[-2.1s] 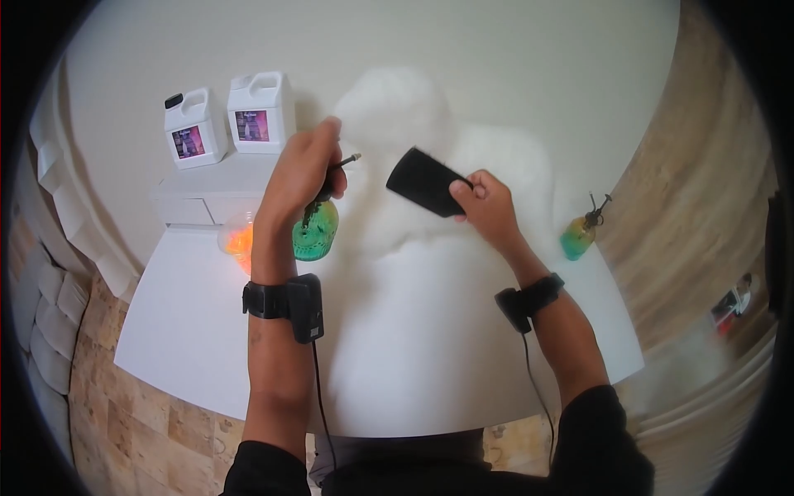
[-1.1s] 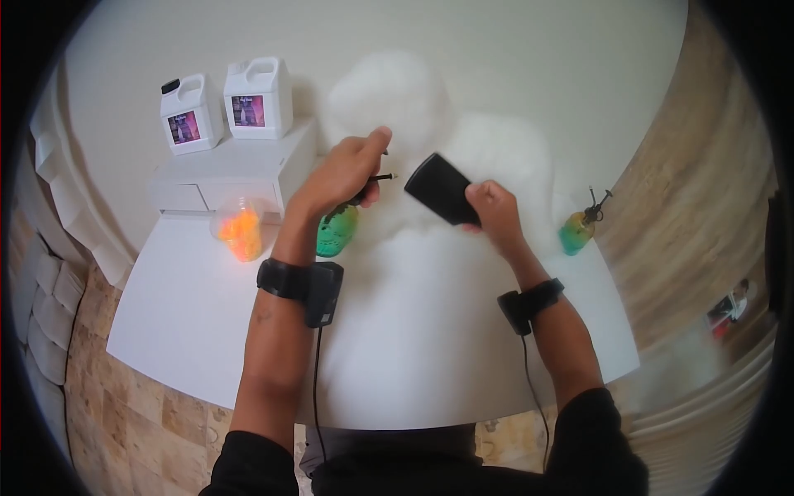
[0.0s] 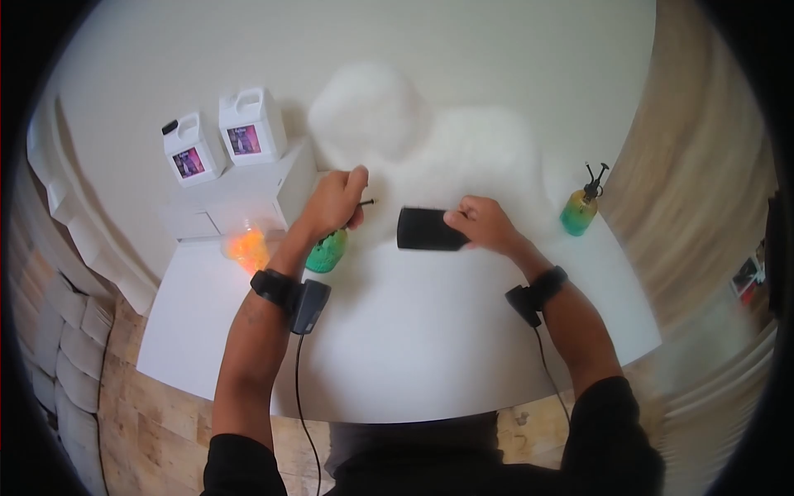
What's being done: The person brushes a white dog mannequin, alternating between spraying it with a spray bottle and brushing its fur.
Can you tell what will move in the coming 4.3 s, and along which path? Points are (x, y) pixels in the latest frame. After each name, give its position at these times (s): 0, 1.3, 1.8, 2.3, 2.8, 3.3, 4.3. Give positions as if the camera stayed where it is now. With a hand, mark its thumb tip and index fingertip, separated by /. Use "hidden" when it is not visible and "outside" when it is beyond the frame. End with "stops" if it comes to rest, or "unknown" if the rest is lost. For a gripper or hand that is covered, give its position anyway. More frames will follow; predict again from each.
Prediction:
green and yellow spray bottle: (329, 244) (340, 233) (325, 234) (307, 233) (305, 236) (303, 230) (332, 219)
black paddle brush: (437, 229) (454, 158) (435, 240) (423, 154) (420, 239) (414, 149) (433, 150)
left hand: (362, 169)/(357, 205) (358, 147)/(352, 182) (336, 137)/(338, 178) (322, 140)/(322, 179) (324, 140)/(322, 183) (312, 136)/(313, 175) (339, 128)/(346, 168)
right hand: (449, 209)/(465, 221) (472, 154)/(480, 176) (446, 229)/(464, 227) (442, 143)/(456, 163) (430, 225)/(448, 225) (432, 136)/(447, 156) (455, 139)/(462, 162)

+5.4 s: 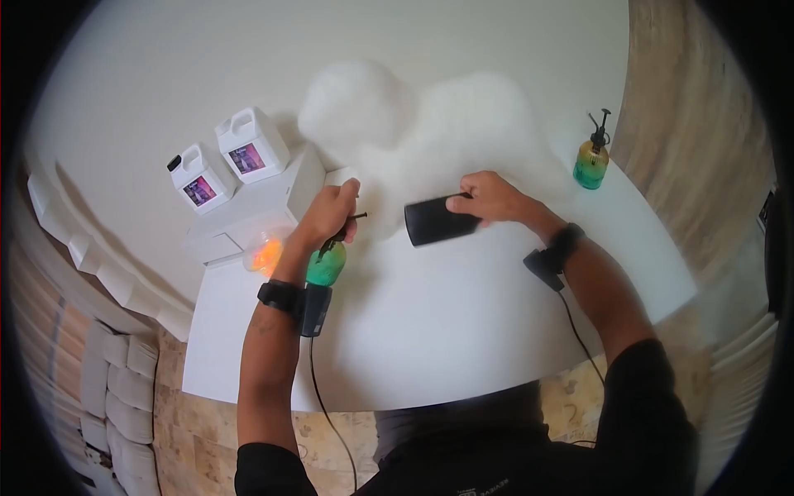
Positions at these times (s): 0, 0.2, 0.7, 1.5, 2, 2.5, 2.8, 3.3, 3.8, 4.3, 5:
green and yellow spray bottle: (328, 258) (330, 233) (324, 233) (309, 249) (320, 223) (325, 245) (347, 222) (369, 222) (392, 195) (378, 236) (387, 248)
black paddle brush: (447, 217) (432, 176) (404, 191) (387, 184) (376, 136) (415, 221) (446, 136) (466, 175) (478, 96) (488, 192) (498, 190)
left hand: (355, 176)/(349, 211) (311, 159)/(322, 184) (281, 165)/(305, 189) (287, 167)/(300, 194) (274, 155)/(295, 176) (310, 159)/(324, 190) (331, 140)/(341, 173) (355, 136)/(364, 169) (358, 108)/(374, 140) (368, 149)/(377, 184) (375, 164)/(385, 199)
right hand: (448, 196)/(468, 199) (440, 162)/(457, 170) (413, 182)/(436, 182) (394, 173)/(418, 176) (393, 125)/(414, 138) (425, 207)/(444, 203) (463, 125)/(476, 139) (477, 162)/(492, 172) (496, 85)/(506, 108) (499, 179)/(514, 184) (510, 176)/(524, 181)

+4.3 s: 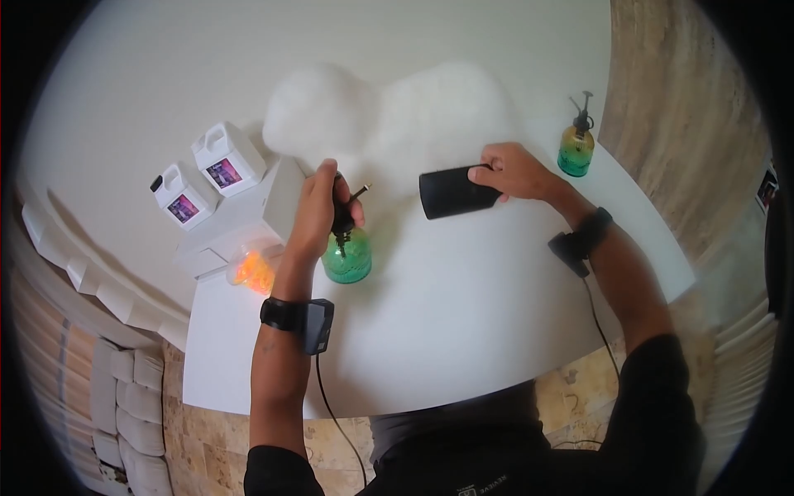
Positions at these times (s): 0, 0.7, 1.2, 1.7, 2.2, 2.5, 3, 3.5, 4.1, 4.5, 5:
green and yellow spray bottle: (346, 247) (356, 259) (362, 248) (355, 253) (354, 253) (352, 252) (365, 234) (330, 236) (320, 240) (311, 242) (303, 243)
black paddle brush: (462, 190) (472, 187) (446, 110) (473, 179) (483, 136) (499, 194) (496, 109) (517, 153) (508, 171) (492, 103) (497, 167)
left hand: (329, 159)/(341, 194) (337, 174)/(351, 208) (337, 166)/(351, 199) (327, 170)/(347, 203) (326, 170)/(343, 203) (328, 166)/(344, 201) (332, 140)/(353, 178) (323, 146)/(331, 184) (305, 149)/(316, 186) (306, 147)/(310, 189) unknown
right hand: (471, 175)/(489, 179) (483, 172)/(500, 175) (462, 95)/(476, 114) (485, 163)/(504, 166) (494, 121)/(509, 134) (508, 177)/(525, 176) (511, 95)/(524, 113) (526, 135)/(541, 149) (516, 158)/(531, 165) (507, 89)/(513, 107) (504, 154)/(531, 161)

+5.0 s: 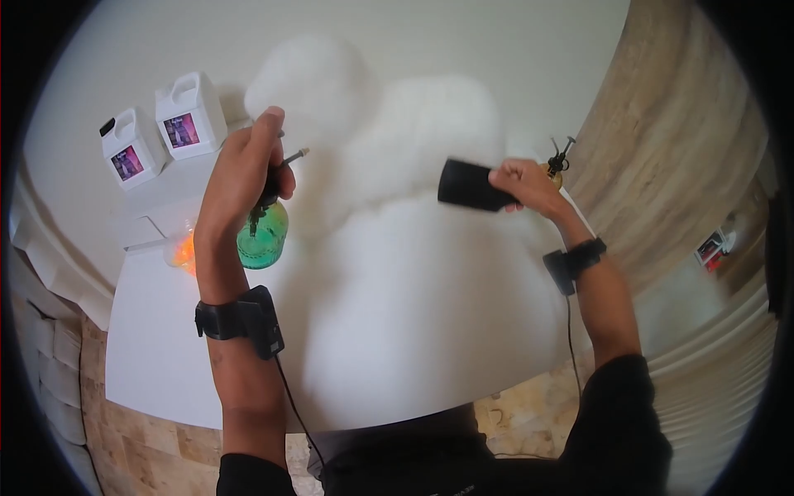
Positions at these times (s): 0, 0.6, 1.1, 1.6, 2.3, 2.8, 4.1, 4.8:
green and yellow spray bottle: (266, 226) (254, 225) (253, 225) (252, 225) (323, 184) (302, 247) (307, 240) (342, 240)
black paddle brush: (478, 186) (455, 108) (469, 184) (435, 151) (447, 112) (456, 179) (442, 210) (465, 164)
right hand: (488, 175)/(513, 188) (471, 98)/(476, 118) (479, 166)/(507, 175) (448, 134)/(472, 147) (468, 100)/(477, 120) (474, 166)/(491, 177) (454, 184)/(475, 190) (480, 150)/(496, 163)

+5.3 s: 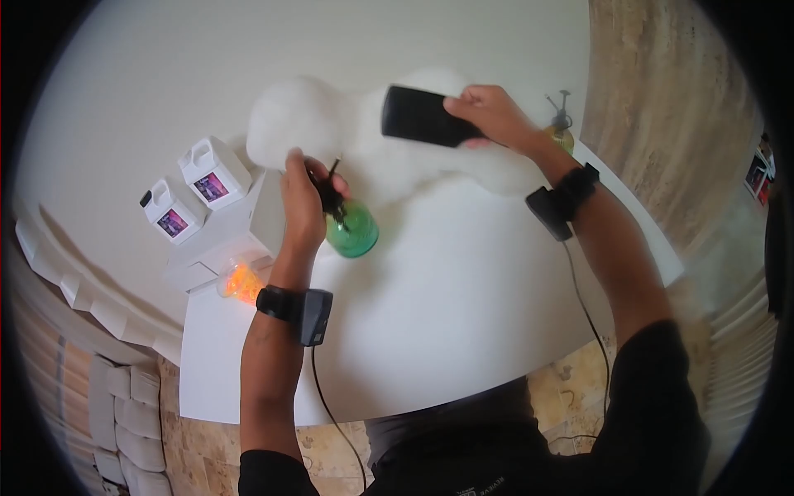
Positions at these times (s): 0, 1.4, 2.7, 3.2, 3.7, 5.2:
green and yellow spray bottle: (349, 222) (352, 261) (420, 191) (387, 235) (434, 203) (397, 198)
black paddle brush: (431, 118) (486, 207) (473, 93) (503, 185) (493, 125) (451, 110)
left hand: (302, 148)/(324, 172) (353, 173)/(361, 208) (375, 103)/(401, 132) (374, 147)/(385, 182) (412, 112)/(428, 143) (357, 116)/(377, 145)
right hand: (445, 99)/(460, 118) (492, 185)/(507, 187) (488, 74)/(496, 101) (511, 164)/(525, 172) (504, 109)/(506, 126) (465, 91)/(477, 110)

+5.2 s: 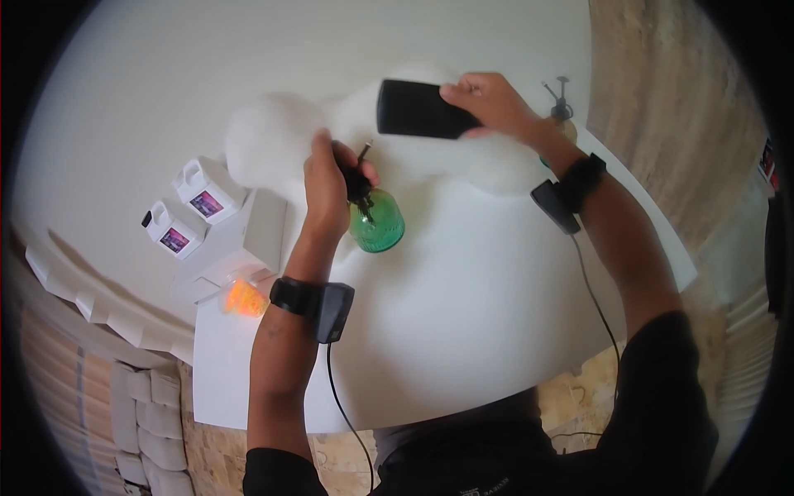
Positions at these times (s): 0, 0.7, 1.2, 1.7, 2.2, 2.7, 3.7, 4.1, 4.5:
green and yellow spray bottle: (372, 213) (354, 218) (335, 265) (325, 259) (311, 251) (281, 272) (283, 250) (263, 281) (243, 287)
black paddle brush: (427, 110) (388, 110) (424, 197) (384, 160) (339, 128) (400, 227) (322, 157) (360, 227) (329, 211)
left hand: (322, 131)/(348, 158) (292, 149)/(322, 172) (287, 196)/(310, 223) (273, 194)/(298, 218) (252, 190)/(279, 211) (225, 204)/(251, 226) (226, 190)/(250, 207) (230, 208)/(248, 231) (206, 217)/(227, 240)
right hand: (440, 88)/(458, 107) (402, 90)/(431, 109) (429, 173)/(456, 178) (391, 140)/(416, 153) (350, 112)/(378, 130) (404, 207)/(431, 209) (331, 141)/(357, 152) (358, 207)/(386, 205) (331, 193)/(360, 195)

